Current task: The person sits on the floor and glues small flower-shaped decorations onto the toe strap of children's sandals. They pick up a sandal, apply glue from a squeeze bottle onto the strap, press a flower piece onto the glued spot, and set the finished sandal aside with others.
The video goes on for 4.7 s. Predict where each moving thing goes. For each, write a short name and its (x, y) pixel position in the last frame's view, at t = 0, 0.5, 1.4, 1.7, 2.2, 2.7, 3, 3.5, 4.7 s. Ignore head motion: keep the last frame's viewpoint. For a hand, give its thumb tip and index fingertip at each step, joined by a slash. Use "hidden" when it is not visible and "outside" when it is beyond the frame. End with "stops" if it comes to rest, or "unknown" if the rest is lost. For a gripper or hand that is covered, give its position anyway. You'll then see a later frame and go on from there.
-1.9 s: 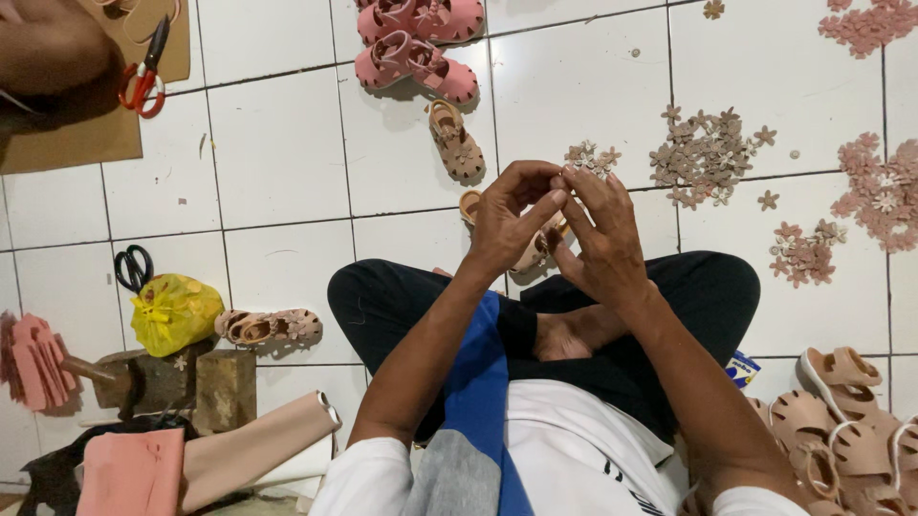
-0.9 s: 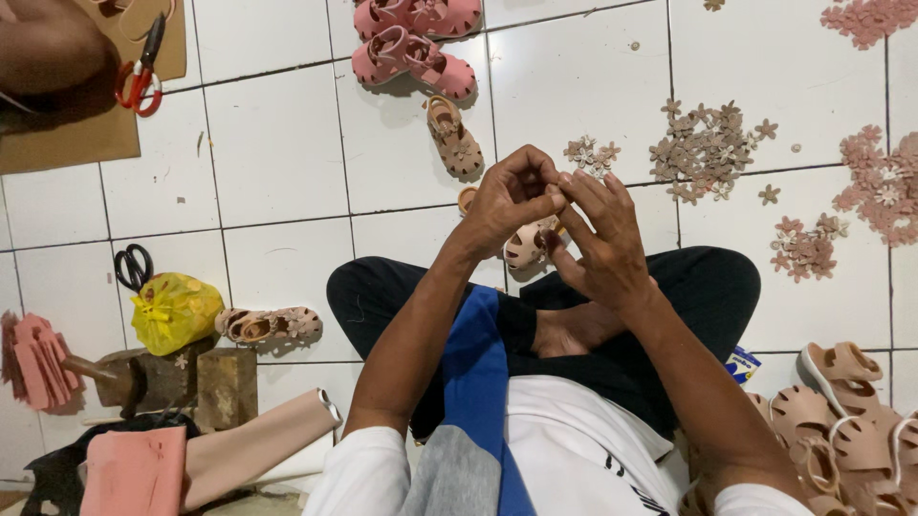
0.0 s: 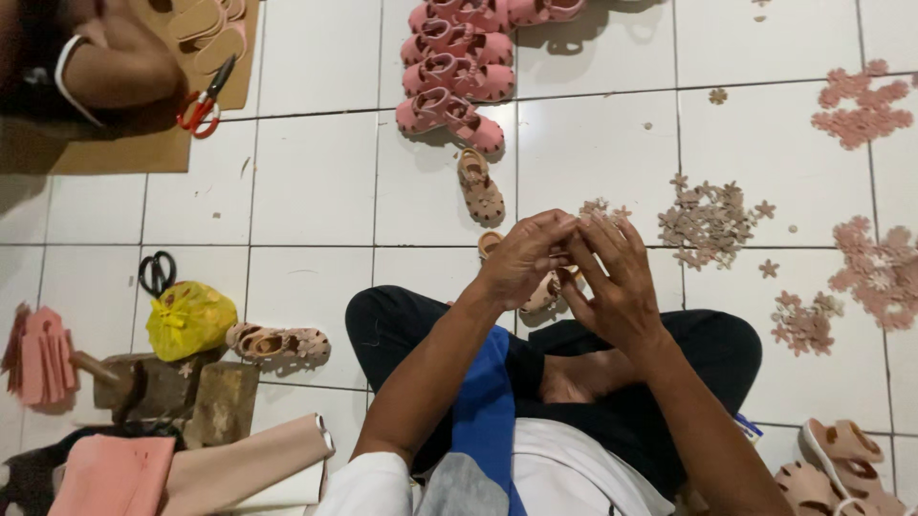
left hand: (564, 218)/(573, 235) (558, 224)/(575, 235) (609, 276)/(607, 250) (603, 270)/(604, 251) (596, 259)/(601, 251) (585, 270)/(592, 264) (606, 283)/(613, 276) (600, 294)/(599, 285) (606, 310)/(608, 302)
right hand: (568, 276)/(571, 234) (588, 284)/(605, 225) (657, 256)/(635, 264) (657, 258)/(628, 259) (645, 260)/(618, 259) (682, 263)/(644, 260) (588, 313)/(601, 263) (583, 302)/(588, 274) (580, 309)/(591, 307)

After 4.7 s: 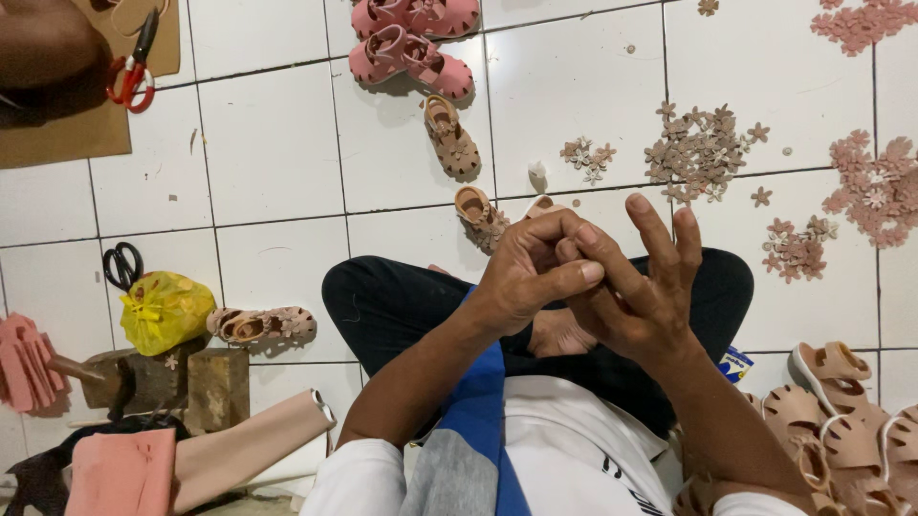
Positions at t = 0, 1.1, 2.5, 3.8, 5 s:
left hand: (589, 268)/(592, 259) (580, 263)/(581, 217) (580, 231)/(577, 225) (587, 251)/(594, 220) (560, 191)/(588, 203)
right hand: (564, 266)/(575, 263) (576, 278)/(589, 234) (574, 265)/(573, 241) (569, 269)/(569, 243) (568, 251)/(574, 209)

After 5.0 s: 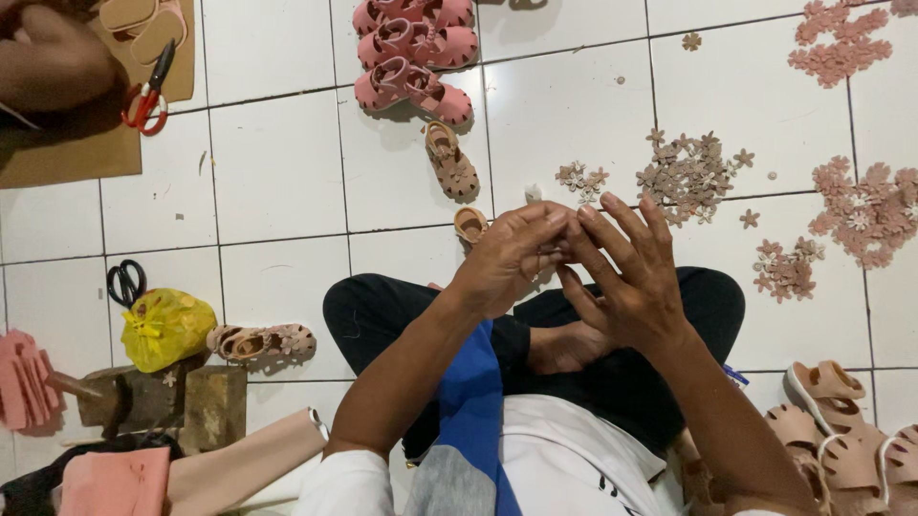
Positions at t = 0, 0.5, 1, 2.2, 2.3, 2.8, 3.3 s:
left hand: (554, 211)/(581, 222) (555, 211)/(569, 224) (569, 219)/(574, 199) (500, 226)/(500, 171) (489, 217)/(487, 159) (385, 84)/(333, 9) outside
right hand: (563, 269)/(568, 227) (559, 262)/(563, 225) (565, 260)/(569, 217) (548, 237)/(532, 191) (546, 227)/(528, 180) (396, 55)/outside outside

